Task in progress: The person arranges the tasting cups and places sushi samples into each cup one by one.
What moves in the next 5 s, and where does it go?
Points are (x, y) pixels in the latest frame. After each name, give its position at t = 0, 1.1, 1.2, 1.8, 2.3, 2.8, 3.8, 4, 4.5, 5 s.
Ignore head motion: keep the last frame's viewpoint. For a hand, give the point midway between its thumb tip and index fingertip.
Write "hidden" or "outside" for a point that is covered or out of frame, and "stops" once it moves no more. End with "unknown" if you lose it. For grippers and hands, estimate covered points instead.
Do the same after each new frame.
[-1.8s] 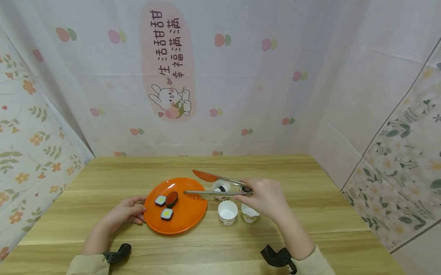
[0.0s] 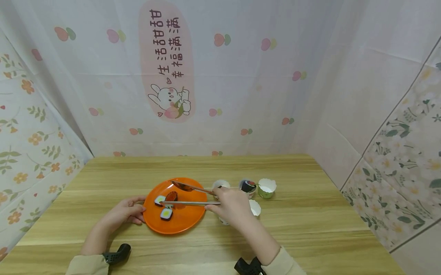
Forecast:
metal tongs: (192, 196) (189, 197) (189, 197) (190, 198) (191, 197) (193, 194) (204, 189) (209, 188) (218, 187) (234, 185)
red roe sushi: (171, 199) (171, 199) (171, 199) (172, 199) (172, 197) (173, 194) (181, 188) (185, 187) (193, 186) (206, 183)
right hand: (211, 204) (209, 205) (209, 206) (210, 207) (210, 204) (211, 202) (223, 199) (229, 200) (237, 197) (252, 194)

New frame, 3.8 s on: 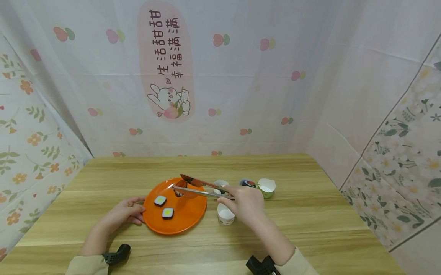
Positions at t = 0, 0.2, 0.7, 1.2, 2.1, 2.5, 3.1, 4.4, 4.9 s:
metal tongs: (203, 189) (208, 188) (217, 187) (233, 185) (258, 178) (271, 176) (283, 176) (295, 182) (295, 182)
red roe sushi: (181, 188) (185, 187) (193, 186) (206, 183) (229, 175) (240, 173) (253, 175) (266, 183) (266, 184)
right hand: (223, 199) (229, 200) (237, 197) (252, 194) (278, 186) (290, 182) (303, 182) (313, 187) (313, 188)

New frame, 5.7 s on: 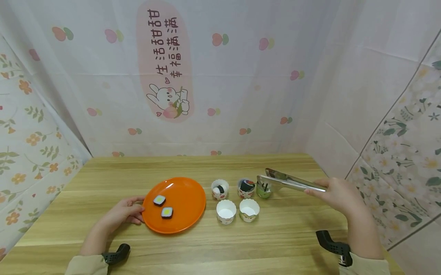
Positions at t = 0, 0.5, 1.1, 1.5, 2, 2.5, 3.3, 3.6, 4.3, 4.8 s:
metal tongs: (292, 181) (289, 179) (283, 179) (274, 177) (265, 177) (253, 178) (238, 183) (231, 186) (212, 196) (199, 203)
right hand: (311, 187) (309, 186) (302, 184) (294, 182) (284, 183) (273, 185) (257, 189) (251, 192) (232, 200) (220, 204)

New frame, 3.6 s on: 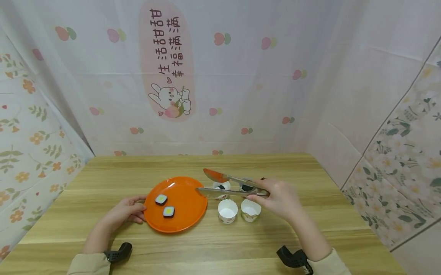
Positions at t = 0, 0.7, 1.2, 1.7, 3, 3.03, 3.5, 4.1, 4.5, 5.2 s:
metal tongs: (233, 186) (214, 195) (201, 202) (194, 204) (187, 203) (187, 203) (187, 204) (188, 203) (190, 202) (196, 200)
square sushi roll with yellow center: (169, 212) (169, 212) (169, 212) (169, 212) (169, 210) (169, 210) (169, 210) (170, 209) (171, 208) (174, 205)
right hand: (252, 192) (234, 199) (222, 203) (214, 206) (206, 206) (206, 206) (206, 207) (206, 206) (210, 205) (214, 202)

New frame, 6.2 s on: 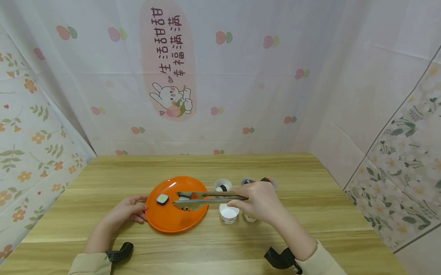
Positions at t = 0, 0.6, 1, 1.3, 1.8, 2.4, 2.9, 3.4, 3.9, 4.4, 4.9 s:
metal tongs: (209, 198) (222, 198) (229, 196) (236, 195) (244, 195) (248, 196) (251, 196) (253, 198) (252, 198) (249, 198) (243, 197)
square sushi roll with yellow center: (184, 200) (194, 198) (200, 197) (206, 196) (214, 195) (219, 197) (223, 199) (225, 201) (226, 216) stops
right hand: (230, 200) (243, 202) (251, 201) (257, 199) (266, 197) (270, 198) (272, 200) (271, 201) (271, 201) (269, 201) (263, 200)

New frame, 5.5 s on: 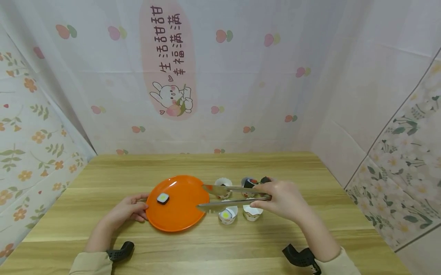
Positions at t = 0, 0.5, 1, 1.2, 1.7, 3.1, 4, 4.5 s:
metal tongs: (234, 196) (227, 194) (219, 190) (216, 189) (209, 190) (189, 193) (182, 196) (181, 196)
right hand: (255, 200) (247, 198) (239, 192) (236, 191) (229, 192) (207, 197) (201, 202) (201, 203)

